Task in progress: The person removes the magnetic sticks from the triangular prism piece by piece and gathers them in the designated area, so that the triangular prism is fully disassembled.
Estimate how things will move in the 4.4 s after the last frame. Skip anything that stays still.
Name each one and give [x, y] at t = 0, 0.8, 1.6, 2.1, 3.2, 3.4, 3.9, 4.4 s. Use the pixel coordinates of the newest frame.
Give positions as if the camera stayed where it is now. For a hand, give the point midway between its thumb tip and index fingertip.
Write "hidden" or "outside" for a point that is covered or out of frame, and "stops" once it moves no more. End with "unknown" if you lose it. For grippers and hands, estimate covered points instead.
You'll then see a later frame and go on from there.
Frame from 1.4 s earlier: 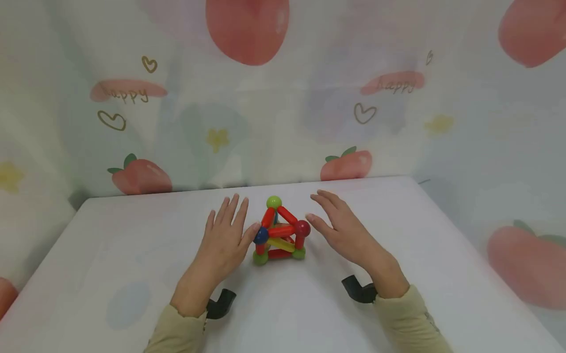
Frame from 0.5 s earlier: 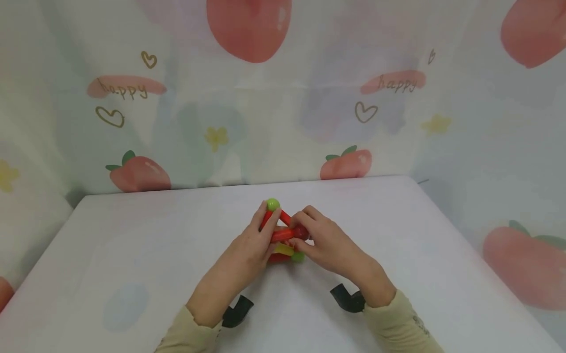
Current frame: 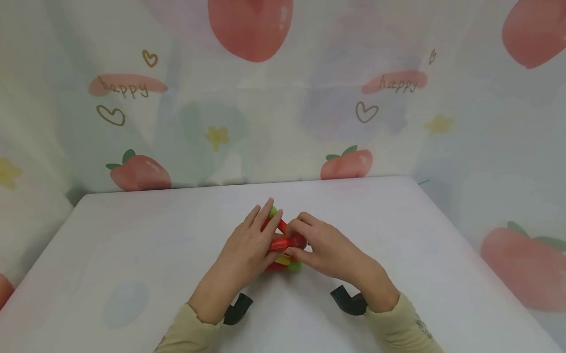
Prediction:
dark red magnetic ball: [298, 241] [299, 240] [300, 239] [299, 239] [310, 226] [311, 225] [317, 217] [315, 212]
right hand: [297, 248] [300, 245] [302, 242] [301, 241] [312, 230] [313, 229] [321, 218] [322, 215]

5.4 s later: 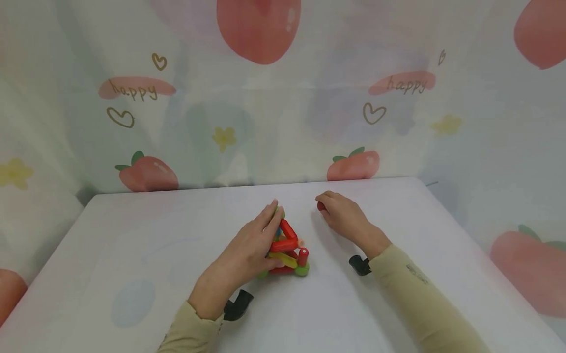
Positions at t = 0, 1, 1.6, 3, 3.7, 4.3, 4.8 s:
right hand: [329, 207] [324, 205] [329, 201] [300, 240] [297, 248] stops

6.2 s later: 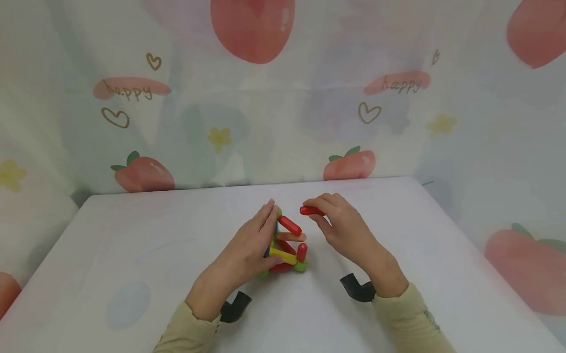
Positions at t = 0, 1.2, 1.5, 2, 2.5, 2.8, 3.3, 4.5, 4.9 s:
short red magnetic stick: [312, 211] [324, 210] [323, 212] [322, 216] [320, 217] [318, 216] [319, 217] hidden hidden
right hand: [317, 214] [331, 211] [331, 214] [333, 217] [335, 219] [336, 222] [338, 218] [304, 220] [295, 228]

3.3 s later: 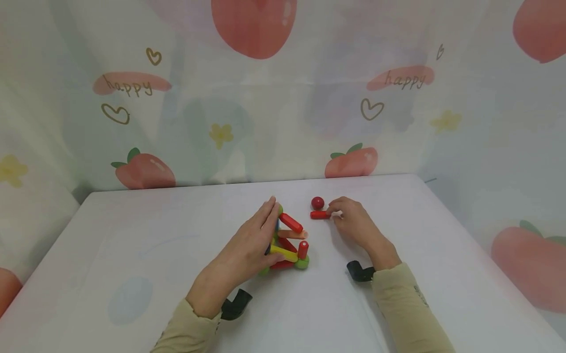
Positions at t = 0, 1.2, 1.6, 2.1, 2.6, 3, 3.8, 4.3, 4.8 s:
short red magnetic stick: [291, 223] [291, 223] [291, 223] [291, 222] [291, 226] [299, 219] [322, 207] [327, 205] [328, 209]
right hand: [340, 216] [305, 217] [296, 226] [293, 227] [292, 228] [301, 223] [324, 207] [331, 206] [331, 210]

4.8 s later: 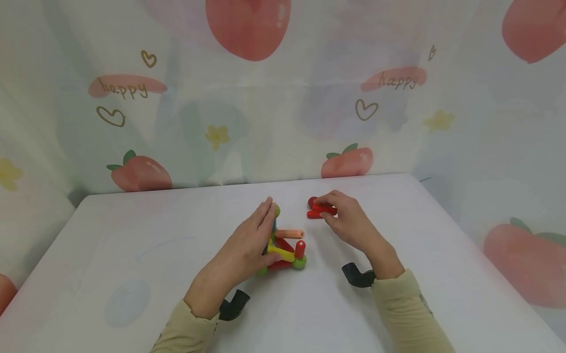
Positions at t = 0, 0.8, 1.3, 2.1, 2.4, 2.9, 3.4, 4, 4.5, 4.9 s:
short red magnetic stick: [324, 209] [321, 218] [318, 223] stops
right hand: [328, 209] [328, 219] [328, 222] [329, 218] [325, 213] [310, 222] [302, 239] [308, 239] [316, 244] [317, 249]

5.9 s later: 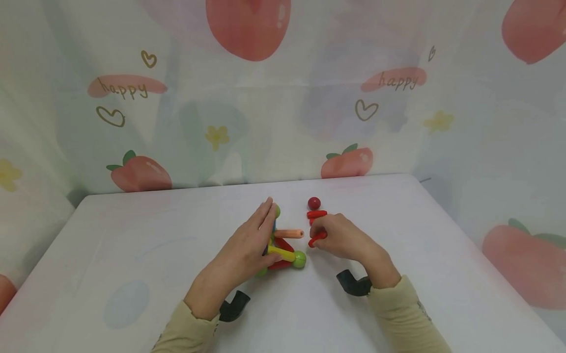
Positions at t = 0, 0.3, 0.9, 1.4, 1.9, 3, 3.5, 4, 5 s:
short red magnetic stick: [317, 239] [320, 233] [327, 222] [324, 226] [319, 230] [320, 228] [320, 227] [325, 227] [325, 227]
right hand: [324, 242] [327, 235] [332, 223] [329, 228] [327, 230] [330, 228] [330, 226] [314, 227] [292, 242]

